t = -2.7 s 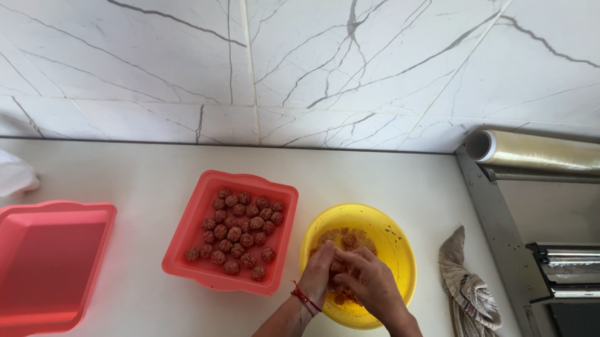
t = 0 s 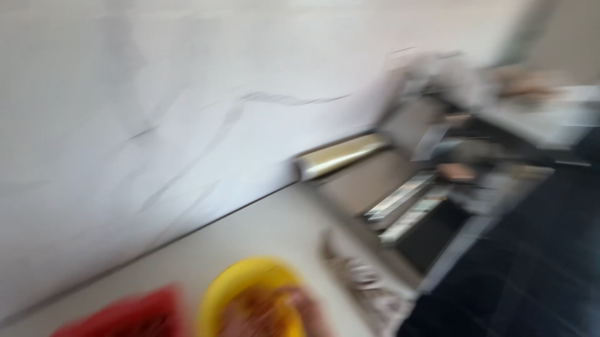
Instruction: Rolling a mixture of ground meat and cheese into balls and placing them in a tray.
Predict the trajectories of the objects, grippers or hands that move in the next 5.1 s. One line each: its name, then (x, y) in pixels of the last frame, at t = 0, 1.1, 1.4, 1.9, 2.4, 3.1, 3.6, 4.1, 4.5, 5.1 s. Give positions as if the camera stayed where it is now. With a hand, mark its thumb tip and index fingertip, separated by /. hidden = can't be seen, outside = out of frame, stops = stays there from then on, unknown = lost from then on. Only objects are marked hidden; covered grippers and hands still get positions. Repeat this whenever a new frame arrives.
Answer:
meat and cheese ball: hidden (189, 316) (189, 318) hidden hidden (169, 329) (133, 333) (96, 336) outside outside
left hand: (254, 315)/(284, 317) (172, 299)/(201, 291) (175, 294)/(190, 310) (174, 304)/(194, 279) (189, 311)/(207, 287) (164, 317)/(196, 302) (168, 318)/(194, 301) outside (155, 326)/(164, 324) (209, 299)/(221, 292)
right hand: (334, 335)/(330, 322) (235, 266)/(225, 259) (265, 252)/(249, 261) (174, 318)/(184, 279) outside/(190, 329) (206, 272)/(195, 245) outside/(138, 313) (270, 250)/(270, 238) (246, 330)/(241, 290) (232, 329)/(223, 298)

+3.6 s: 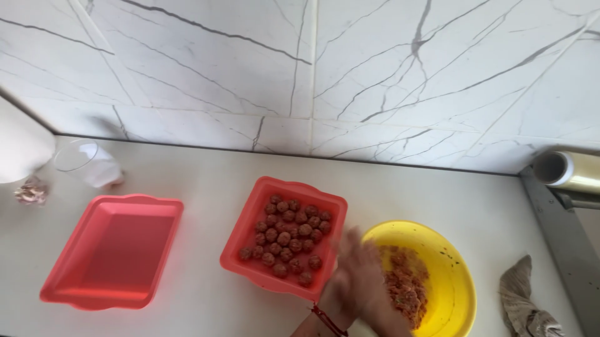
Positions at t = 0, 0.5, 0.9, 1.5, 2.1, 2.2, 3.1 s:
meat and cheese ball: (332, 258) (309, 239) (291, 224) stops
meat and cheese ball: hidden hidden hidden (388, 303) (387, 303) (387, 303) (367, 294)
left hand: (337, 260)/(361, 264) (267, 232)/(279, 229) (329, 259)/(335, 264) (380, 275)/(388, 277) (387, 279)/(388, 296) (385, 277)/(383, 296) (357, 255)/(360, 286)
right hand: (329, 271)/(327, 241) (460, 279)/(466, 268) (389, 327)/(400, 288) (385, 318)/(389, 284) (386, 310)/(387, 300) (386, 308)/(386, 300) (406, 301)/(408, 297)

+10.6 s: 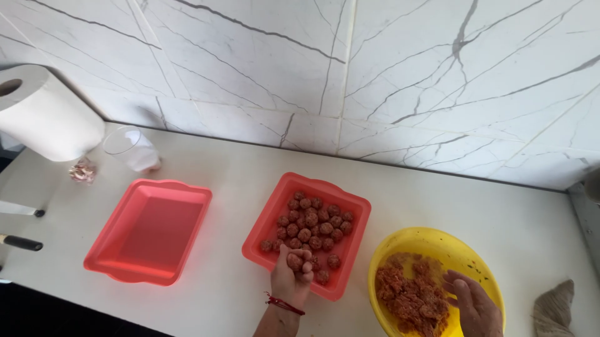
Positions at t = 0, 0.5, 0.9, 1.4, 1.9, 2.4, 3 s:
meat and cheese ball: hidden hidden hidden hidden (437, 299) (401, 283) (402, 293)
left hand: (281, 247)/(301, 255) (304, 246)/(313, 245) (325, 259)/(335, 262) (344, 270)/(353, 276) (336, 270)/(344, 275) (348, 272)/(361, 276) (387, 263)/(404, 282)
right hand: (462, 281)/(452, 276) (487, 317)/(488, 308) outside/(430, 297) (411, 332)/(425, 294) (433, 291)/(434, 290) (398, 284)/(400, 274) (398, 315)/(392, 290)

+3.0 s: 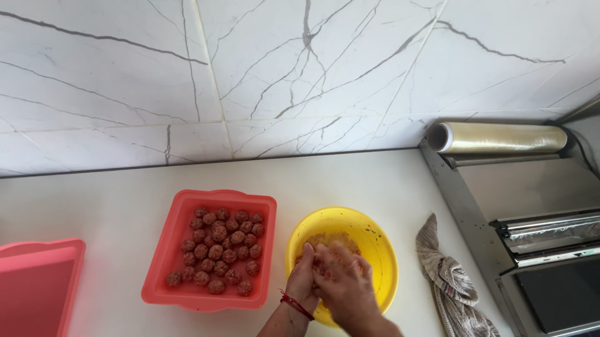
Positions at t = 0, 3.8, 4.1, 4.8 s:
left hand: (304, 244)/(322, 257) (283, 239)/(310, 230) (276, 249)/(305, 237) (250, 259)/(273, 243)
right hand: (320, 290)/(309, 270) (301, 302)/(304, 269) (282, 235)/(286, 222) (255, 260)/(242, 221)

